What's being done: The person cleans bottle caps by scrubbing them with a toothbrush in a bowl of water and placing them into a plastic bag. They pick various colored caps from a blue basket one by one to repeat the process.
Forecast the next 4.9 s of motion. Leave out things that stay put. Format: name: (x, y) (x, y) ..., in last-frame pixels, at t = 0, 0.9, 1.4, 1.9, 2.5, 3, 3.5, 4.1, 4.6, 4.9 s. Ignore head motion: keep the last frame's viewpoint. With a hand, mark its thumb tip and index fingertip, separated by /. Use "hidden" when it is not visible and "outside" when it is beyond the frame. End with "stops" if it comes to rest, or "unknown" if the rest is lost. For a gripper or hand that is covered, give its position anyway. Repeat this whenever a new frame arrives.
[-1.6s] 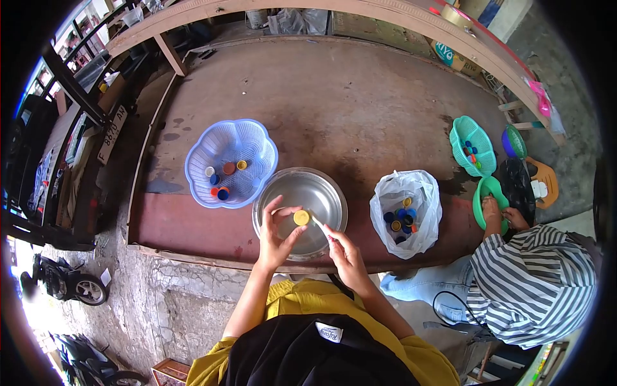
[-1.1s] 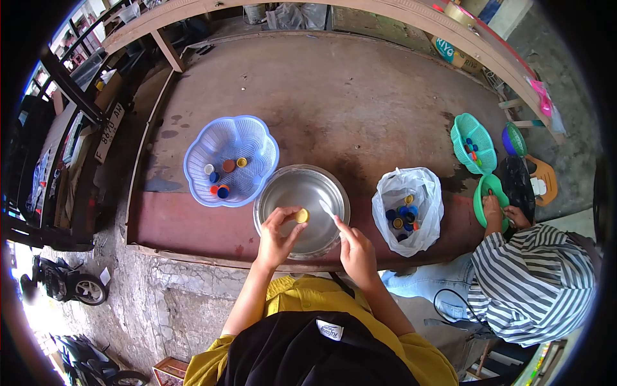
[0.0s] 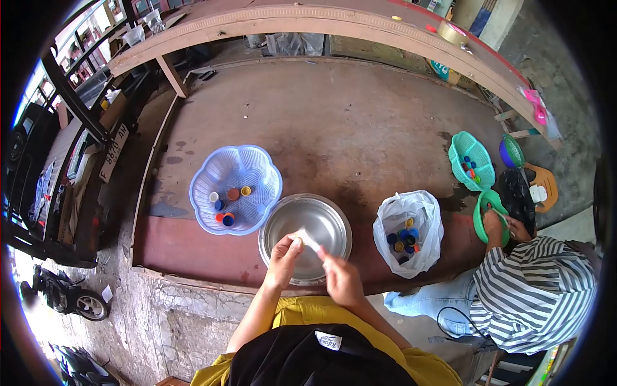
white and pink toothbrush: (314, 245) (317, 243) (316, 238) (323, 240) (340, 232) (331, 235) (331, 234) (351, 236) (419, 238) (417, 236)
yellow bottle cap: (298, 239) (298, 238) (299, 241) (300, 243) (302, 241) (301, 238) (302, 237) (265, 219) (234, 205) (234, 205)
left hand: (299, 242)/(305, 236) (291, 234)/(303, 232) (286, 233)/(305, 237) (284, 234)/(305, 240) (287, 233)/(307, 236) (291, 234)/(305, 233) (304, 245)/(285, 212) (269, 224)/(240, 193) (267, 231)/(235, 199) (271, 243)/(243, 212)
right hand: (328, 267)/(320, 248) (333, 256)/(324, 242) (332, 259)/(321, 240) (336, 259)/(327, 241) (342, 249)/(341, 229) (332, 254)/(329, 235) (341, 255)/(333, 237) (350, 248)/(354, 230) (407, 246)/(415, 241) (411, 245)/(416, 243)

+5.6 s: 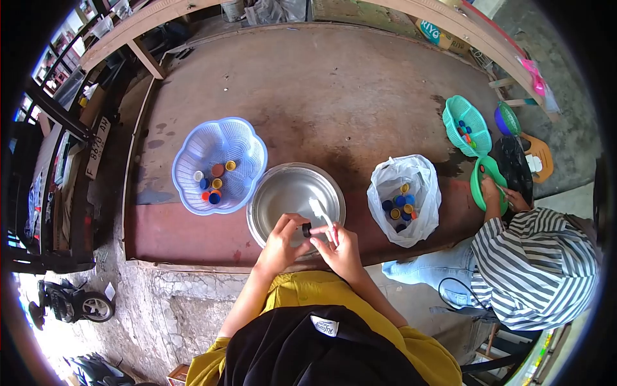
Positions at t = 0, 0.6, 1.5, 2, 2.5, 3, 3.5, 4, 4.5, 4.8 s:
white and pink toothbrush: (328, 222) (362, 228) (359, 218) (355, 219) (351, 218) (344, 217) (314, 232) (301, 221) (322, 228) (320, 235)
black bottle cap: (307, 230) (301, 210) (304, 209) (305, 214) (305, 214) (305, 213) (303, 217) (287, 222) (295, 231) (295, 229)
left hand: (307, 242)/(306, 220) (299, 219)/(300, 203) (305, 219)/(302, 203) (306, 226)/(304, 200) (306, 225)/(299, 187) (310, 226)/(282, 187) (306, 231)/(272, 191) (290, 235)/(258, 191) (303, 241)/(277, 217) (303, 240)/(289, 228)
right hand: (313, 239)/(317, 234) (349, 240)/(353, 240) (346, 229)/(350, 229) (342, 229)/(347, 231) (341, 232)/(345, 232) (347, 233)/(345, 218) (330, 240)/(328, 236) (312, 235)/(311, 233) (331, 240)/(327, 236) (337, 245)/(333, 240)

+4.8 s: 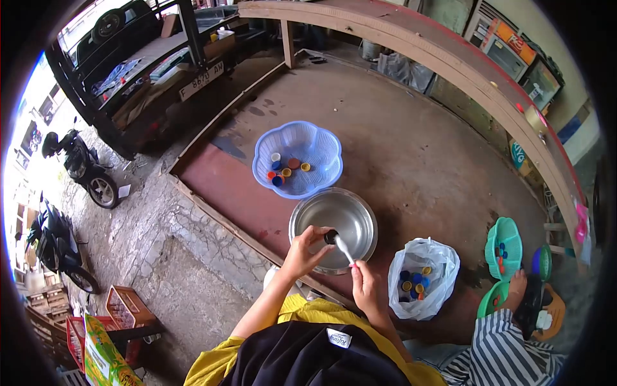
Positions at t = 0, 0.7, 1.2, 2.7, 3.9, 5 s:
white and pink toothbrush: (346, 253) (363, 247) (367, 241) (351, 245) (351, 242) (369, 234)
left hand: (330, 249)/(327, 233) (340, 248)/(338, 235) (337, 242)/(332, 228) (341, 245)/(342, 222) (339, 242)/(323, 209) (339, 247)/(320, 210)
right hand: (354, 268)/(353, 264) (367, 258)/(366, 255) (369, 251)/(368, 249) (361, 258)/(361, 251) (359, 254)/(360, 243) (369, 244)/(371, 238)

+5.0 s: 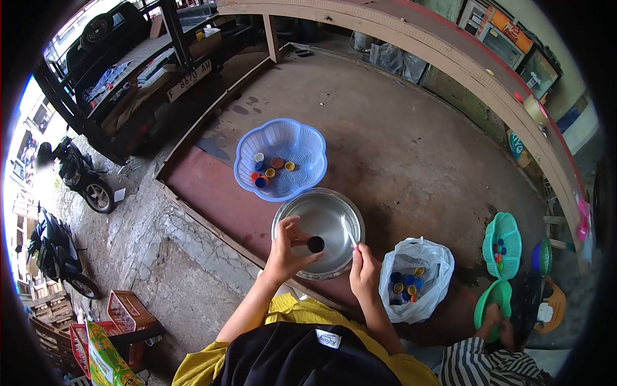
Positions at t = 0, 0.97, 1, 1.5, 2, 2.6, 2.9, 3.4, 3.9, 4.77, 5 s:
white and pink toothbrush: (352, 239) (424, 275) (424, 273) (420, 272) (358, 271) (385, 280) (386, 278) (381, 272) (380, 272) (348, 252) (347, 252)
black bottle cap: (315, 244) (273, 187) stops
blue bottle cap: (408, 280) (412, 279) (411, 279) (390, 269) (324, 257) (319, 237) (318, 237) (324, 234) (327, 241) (320, 244) (321, 245)
left hand: (320, 254)/(298, 216) (311, 227)/(293, 189) (311, 230)/(294, 193) (337, 276)/(336, 246) (327, 268)/(324, 251) (319, 245)/(323, 231) (318, 245)/(321, 231) (327, 243)/(325, 216) (326, 251)/(333, 220) (321, 256)/(307, 217) (322, 257)/(307, 217)
right hand: (352, 250)/(354, 243) (406, 281)/(422, 279) (406, 280)/(422, 278) (381, 275)/(399, 266) (331, 282)/(350, 271) (359, 281)/(376, 283) (360, 280)/(375, 281) (355, 279)/(369, 273) (355, 278)/(368, 276) (347, 263)/(344, 265) (351, 257)/(350, 262)

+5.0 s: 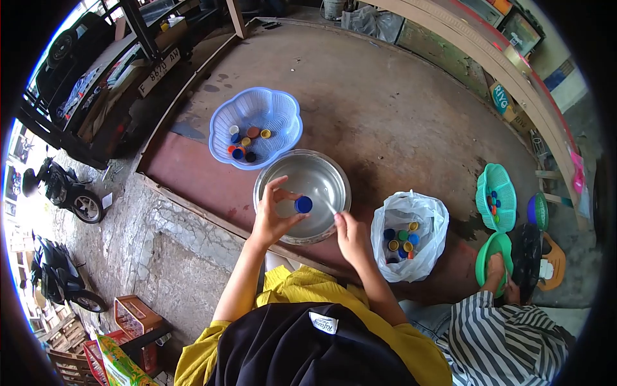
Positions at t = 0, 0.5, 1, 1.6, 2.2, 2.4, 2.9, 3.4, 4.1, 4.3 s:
white and pink toothbrush: (333, 209) (336, 204) (336, 204) (332, 200) (328, 211) (337, 204) (326, 210) (316, 213) (325, 212) (334, 203)
left hand: (306, 218)/(285, 177) (307, 216)/(284, 174) (304, 215)/(280, 172) (303, 212)/(281, 171) (297, 207)/(291, 176) (298, 209)/(291, 176) (300, 209)/(289, 177) (298, 210)/(284, 176) (299, 214)/(277, 172) (296, 209)/(272, 168)
right hand: (337, 215)/(337, 220) (337, 211)/(338, 215) (339, 214)/(340, 219) (338, 212)/(339, 215) (335, 218)/(334, 221) (339, 212)/(340, 215) (333, 219)/(334, 222) (327, 224)/(328, 227) (330, 225)/(331, 226) (339, 215)/(338, 219)

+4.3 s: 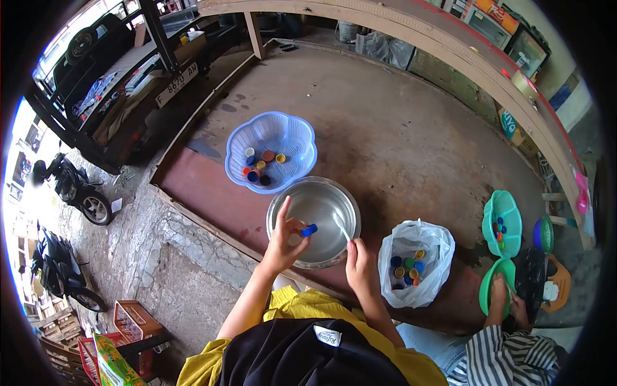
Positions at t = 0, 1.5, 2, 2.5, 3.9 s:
white and pink toothbrush: (344, 232) (343, 238) (321, 252) (333, 247) (353, 228)
left hand: (308, 235)/(287, 195) (311, 238)/(276, 193) (308, 241)/(279, 196) (305, 247)/(283, 201) (305, 253)/(282, 202)
right hand: (349, 243)/(347, 247) (344, 244)/(346, 248) (329, 262)/(334, 260) (339, 259)/(340, 258) (358, 239)/(357, 240)

